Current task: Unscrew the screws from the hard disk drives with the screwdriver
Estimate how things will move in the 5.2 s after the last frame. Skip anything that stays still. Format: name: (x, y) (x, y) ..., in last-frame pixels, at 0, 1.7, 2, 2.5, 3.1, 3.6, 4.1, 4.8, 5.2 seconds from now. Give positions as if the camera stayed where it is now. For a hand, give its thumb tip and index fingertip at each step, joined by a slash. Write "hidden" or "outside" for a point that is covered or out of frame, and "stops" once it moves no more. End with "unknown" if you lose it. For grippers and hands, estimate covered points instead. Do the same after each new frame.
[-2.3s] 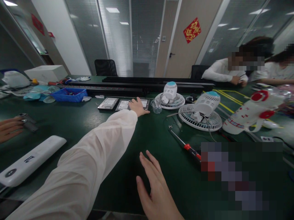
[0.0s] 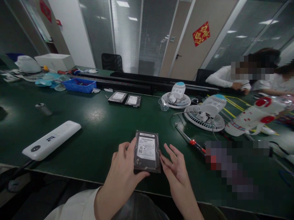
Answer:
red and black screwdriver: (196, 145) hidden (174, 82) (172, 99) (149, 108) stops
left hand: (142, 167)/(137, 138) (133, 123)/(138, 124) (133, 126)/(139, 127) (134, 130)/(139, 130) stops

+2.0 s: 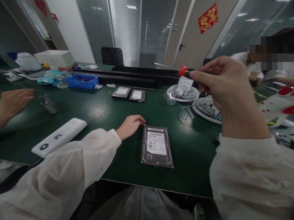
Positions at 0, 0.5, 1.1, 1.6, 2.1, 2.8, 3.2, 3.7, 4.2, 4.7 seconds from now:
red and black screwdriver: (187, 72) (185, 92) (160, 102) (158, 103) stops
right hand: (191, 72)/(198, 73) (194, 72)/(201, 72) (159, 93)/(170, 81) (156, 94)/(166, 84) (158, 97)/(164, 81) (154, 88)/(161, 89) (153, 92)/(158, 88) (158, 90)/(153, 85) (154, 89)/(152, 83) (158, 91)/(150, 81)

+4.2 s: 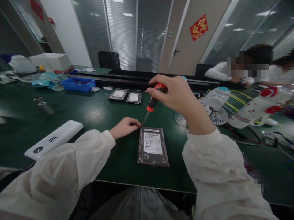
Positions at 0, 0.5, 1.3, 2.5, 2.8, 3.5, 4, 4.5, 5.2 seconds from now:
red and black screwdriver: (153, 103) (151, 103) (151, 104) (152, 106) (150, 103) (151, 104) (150, 106) (148, 103) (146, 104)
right hand: (149, 90)/(148, 85) (153, 92)/(146, 83) (150, 94)/(147, 82) (150, 94)/(152, 84) (145, 94)/(149, 88) (150, 91)/(144, 84) (144, 94)/(150, 83) (147, 88)/(140, 84) (142, 94)/(143, 86)

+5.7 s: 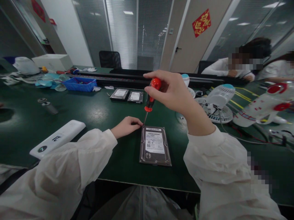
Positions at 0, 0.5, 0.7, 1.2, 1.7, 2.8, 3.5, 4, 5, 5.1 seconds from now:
right hand: (145, 89)/(143, 80) (149, 94)/(145, 84) (148, 95)/(143, 84) (149, 95)/(140, 81) (148, 95)/(141, 85) (151, 95)/(144, 88) (152, 97)/(142, 87) (149, 94)/(141, 85) (151, 96)/(140, 89) (149, 95)/(140, 89)

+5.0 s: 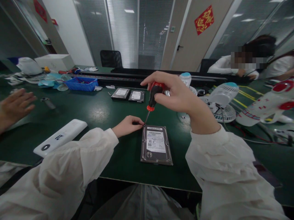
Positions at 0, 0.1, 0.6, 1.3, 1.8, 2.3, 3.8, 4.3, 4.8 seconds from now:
right hand: (152, 95)/(141, 88) (150, 94)/(141, 87) (148, 95)/(142, 81) (156, 94)/(146, 82) (153, 95)/(145, 87) (150, 95)/(147, 86) (149, 96)/(150, 87) stops

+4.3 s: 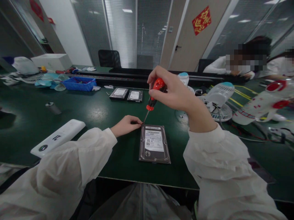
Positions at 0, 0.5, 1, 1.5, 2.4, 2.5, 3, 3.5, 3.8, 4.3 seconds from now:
right hand: (151, 94)/(150, 86) (146, 94)/(149, 88) (149, 95)/(150, 88) (154, 98)/(150, 86) (152, 102)/(148, 89) (149, 101)/(147, 89) (148, 97)/(149, 91) (148, 95)/(149, 91) (149, 97)/(148, 86) (151, 97)/(145, 83)

